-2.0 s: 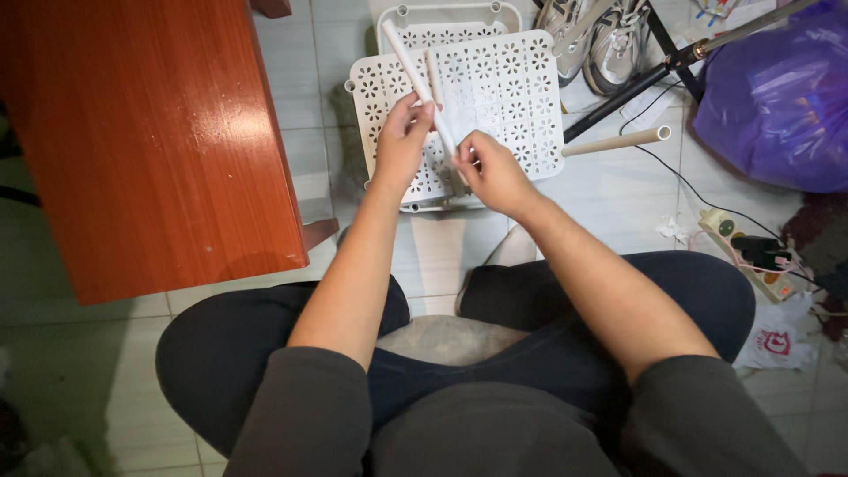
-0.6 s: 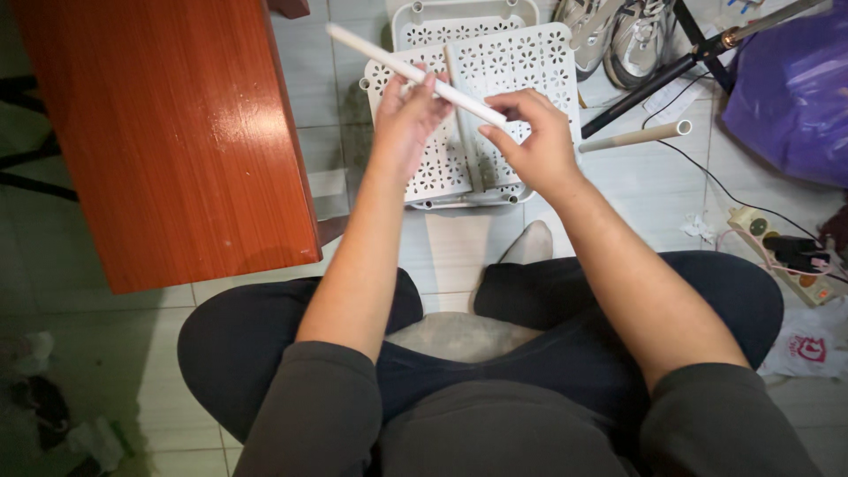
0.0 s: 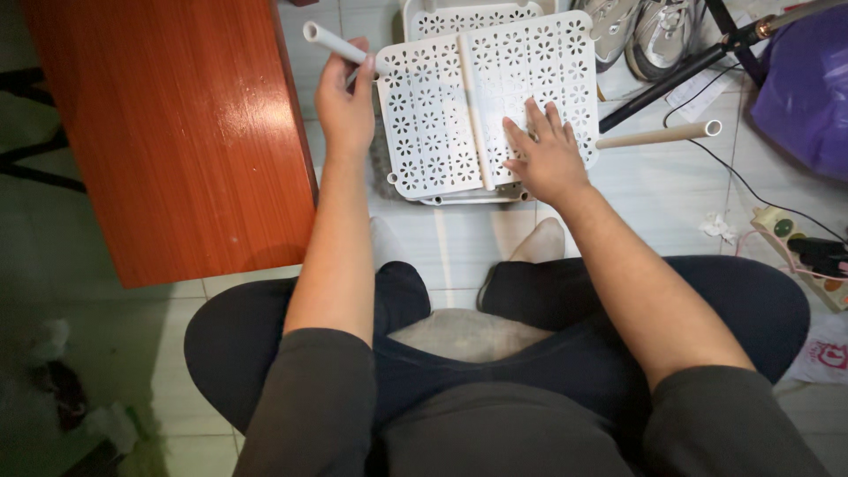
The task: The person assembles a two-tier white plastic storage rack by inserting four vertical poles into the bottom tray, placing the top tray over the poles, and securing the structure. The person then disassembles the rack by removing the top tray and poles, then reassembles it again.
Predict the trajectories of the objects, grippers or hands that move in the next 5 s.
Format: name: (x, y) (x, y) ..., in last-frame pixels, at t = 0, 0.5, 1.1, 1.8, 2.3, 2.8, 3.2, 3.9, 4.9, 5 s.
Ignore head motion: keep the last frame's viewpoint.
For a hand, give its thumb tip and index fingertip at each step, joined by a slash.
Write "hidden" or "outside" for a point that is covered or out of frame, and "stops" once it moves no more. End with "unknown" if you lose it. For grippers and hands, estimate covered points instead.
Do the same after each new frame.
white plastic pole: (343, 49) (334, 57) (341, 45) (347, 39) (394, 25) stops
white plastic pole: (476, 113) (476, 113) (476, 113) (476, 113) (476, 113) (505, 88) (533, 97) (475, 117) (491, 93) (413, 86)
left hand: (370, 62)/(359, 42) (355, 66)/(349, 50) (362, 60)/(353, 45) (368, 55)/(356, 48) (422, 103)/(408, 100) (491, 146)/(477, 131) (509, 147)/(497, 137) (472, 97)/(474, 80) (467, 156)/(464, 137) (448, 138)/(440, 117)
right hand: (506, 166)/(505, 121) (504, 166)/(505, 122) (504, 167)/(504, 123) (504, 169)/(503, 124) (505, 166)/(505, 121) (512, 161)/(515, 114) (529, 104)/(521, 103) (487, 149)/(476, 137) (498, 128)/(501, 97) (486, 143)/(490, 112)

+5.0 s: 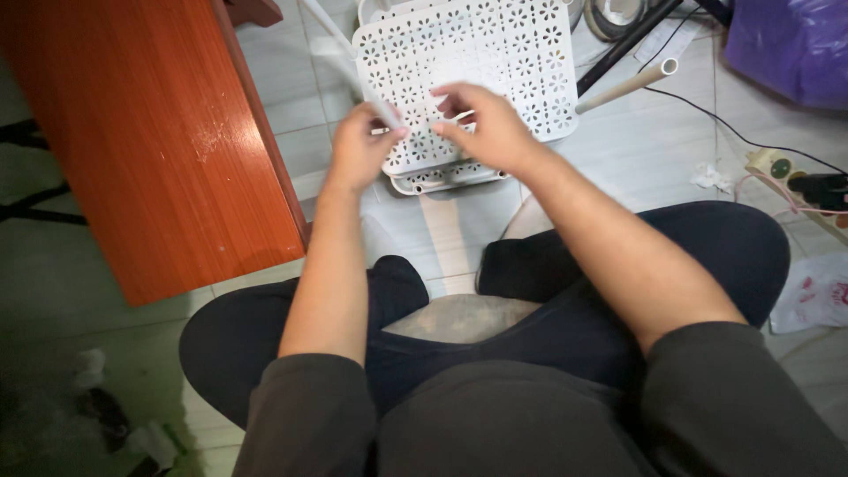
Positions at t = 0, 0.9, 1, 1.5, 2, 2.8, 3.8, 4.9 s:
white perforated tray: (465, 80) (465, 80) (465, 80) (465, 80) (465, 80) (456, 75) (458, 38) outside
white plastic pole: (327, 23) (327, 23) (327, 23) (327, 23) (327, 23) (322, 26) (240, 6) hidden
white plastic pole: (363, 87) (336, 169) (340, 167) (345, 154) (347, 149) (350, 151) (310, 163) hidden
white plastic pole: (625, 86) (625, 86) (625, 86) (625, 86) (625, 86) (619, 83) (640, 103) (572, 129)
left hand: (406, 132)/(395, 114) (370, 162)/(368, 152) (371, 161)/(369, 149) (369, 157)/(364, 147) (373, 156)/(366, 147) (384, 168)/(369, 142) (340, 125)/(352, 108) (404, 159)/(406, 89)
right hand: (439, 131)/(438, 100) (461, 154)/(449, 124) (461, 154)/(449, 125) (460, 154)/(447, 125) (459, 153)/(447, 124) (596, 113)/(586, 108) (566, 69)/(569, 17) (652, 10)/outside

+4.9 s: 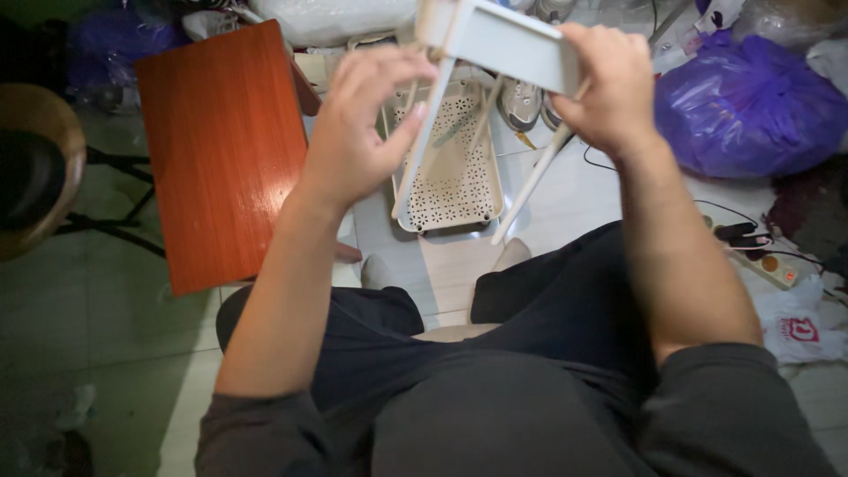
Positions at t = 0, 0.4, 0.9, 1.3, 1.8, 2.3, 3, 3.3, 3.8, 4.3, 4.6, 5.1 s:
white perforated tray: (510, 40) (453, 62) (440, 61) (441, 58) (435, 69) (436, 71) (441, 81) (444, 99) (446, 129) (452, 143) (453, 144) (452, 151)
white plastic pole: (533, 179) (509, 185) (508, 175) (505, 163) (502, 161) (501, 161) (502, 152) (501, 157) (499, 181) (499, 189) stops
white plastic pole: (427, 119) (399, 174) (396, 181) (400, 175) (397, 171) (399, 172) (400, 178) (404, 182) (406, 206) hidden hidden hidden
left hand: (424, 118)/(429, 75) (416, 122)/(407, 68) (396, 122)/(389, 99) (395, 123)/(387, 105) (393, 121)/(383, 105) (396, 124)/(386, 106) (399, 129)/(391, 111) (402, 136)/(394, 121) (409, 168)/(403, 159) (417, 189)/(412, 179) stops
right hand: (558, 89)/(563, 39) (507, 118)/(487, 80) (487, 123)/(487, 83) (488, 123)/(495, 86) (486, 122)/(494, 86) (487, 124)/(494, 90) (525, 107)/(551, 67) (513, 187)/(508, 155) (492, 189)/(496, 180) (498, 198)/(497, 189) (499, 198)/(497, 190) (440, 228)/(439, 206)

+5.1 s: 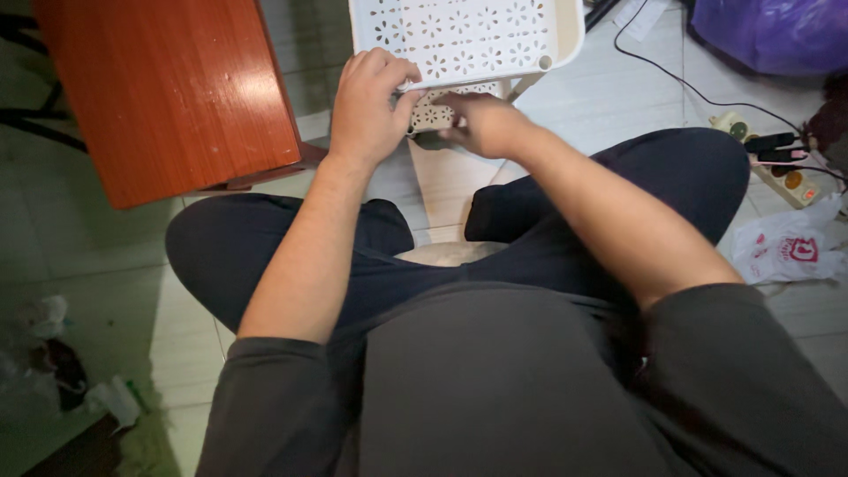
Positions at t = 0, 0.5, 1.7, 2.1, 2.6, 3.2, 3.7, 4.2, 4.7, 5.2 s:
white perforated tray: (464, 34) (463, 43) (465, 43) (455, 21) (450, 2) outside outside (441, 2) outside outside
white perforated tray with wheels: (435, 114) (435, 114) (435, 114) (435, 114) (435, 114) (435, 114) (458, 141) (433, 154) (365, 144) (359, 110)
white plastic pole: (523, 87) (513, 97) (512, 98) (504, 106) (500, 111) (503, 111) (507, 120) (477, 148) hidden hidden
white plastic pole: hidden (428, 117) (425, 122) (402, 124) (400, 130) (402, 126) hidden hidden hidden hidden
left hand: (418, 94)/(413, 81) (420, 101)/(414, 89) (423, 103)/(413, 89) (402, 72)/(389, 25) (398, 78)/(385, 32) (397, 81)/(393, 50) (417, 101)/(419, 77) (382, 82)/(380, 87) (481, 152)/(482, 119) (472, 151)/(451, 147)
right hand: (444, 139)/(442, 111) (419, 127)/(423, 113) (416, 136)/(424, 122) (511, 86)/(514, 55) (531, 61)/(553, 5) (528, 61)/(548, 11) (529, 69)/(543, 36) (493, 138)/(510, 129) (520, 111)/(502, 94) (518, 113)/(489, 77)

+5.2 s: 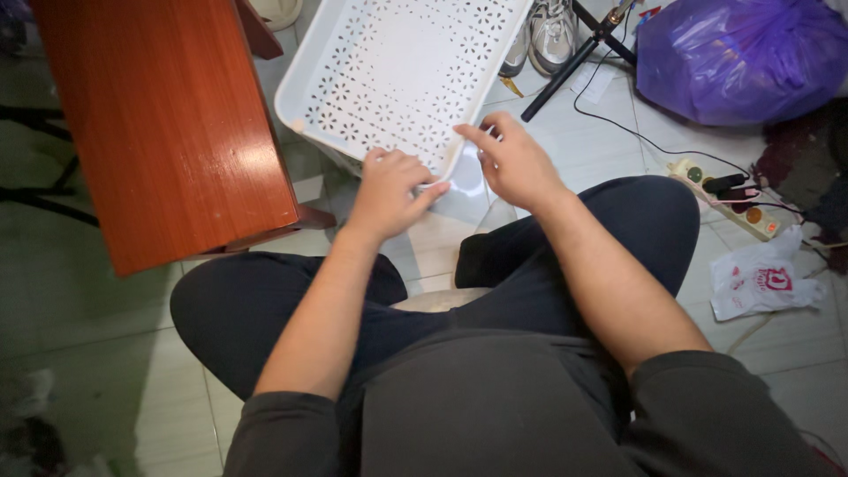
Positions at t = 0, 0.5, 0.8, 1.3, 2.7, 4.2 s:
white perforated tray: (404, 62) (407, 70) (415, 68) (404, 41) (371, 49) (352, 60)
white perforated tray with wheels: (344, 162) (368, 157) (384, 154) (408, 150) (463, 113) (465, 103)
left hand: (447, 190)/(429, 188) (422, 191)/(421, 158) (430, 186)/(454, 148) (342, 154)/(378, 127) (337, 148)/(309, 99) (437, 146)/(446, 110)
right hand: (484, 157)/(457, 129) (500, 125)/(483, 77) (492, 124)/(485, 89) (467, 159)/(443, 121) (434, 186)/(412, 151) (481, 61)/(483, 62)

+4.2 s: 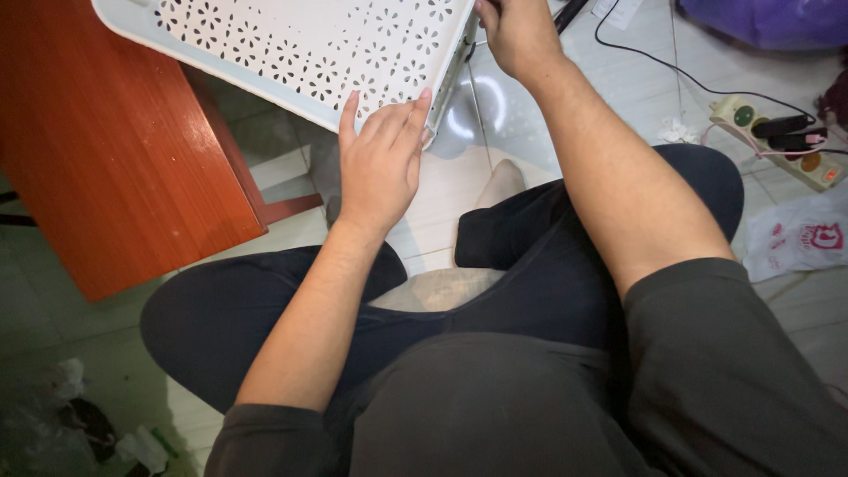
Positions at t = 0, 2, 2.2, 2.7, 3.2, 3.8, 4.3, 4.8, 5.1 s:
white perforated tray: (305, 27) (320, 11) (323, 4) outside (377, 34) (374, 37) (380, 26) (387, 27) (375, 36)
white perforated tray with wheels: (457, 64) (457, 91) (451, 104) (455, 141) (427, 190) (426, 193) (433, 185) (442, 184) (448, 187)
white plastic pole: hidden hidden hidden hidden (480, 180) (477, 181) (486, 172) (494, 169) (495, 171)
white plastic pole: hidden hidden hidden hidden (381, 205) (386, 206) (390, 207) (393, 214) (395, 219)
left hand: (421, 135)/(427, 91) (428, 143)/(433, 97) (425, 145)/(434, 102) (418, 161)/(422, 143) (370, 168)/(332, 112) (372, 161)/(359, 127) (372, 159)/(361, 131) (394, 180)/(385, 167) (408, 187)/(408, 175)
right hand: (476, 1)/(480, 1) outside outside (513, 45)/(516, 34) (499, 122)/(532, 58) (490, 120)/(499, 67) (492, 112)/(536, 36) (504, 109)/(497, 74) (507, 111)/(493, 79)

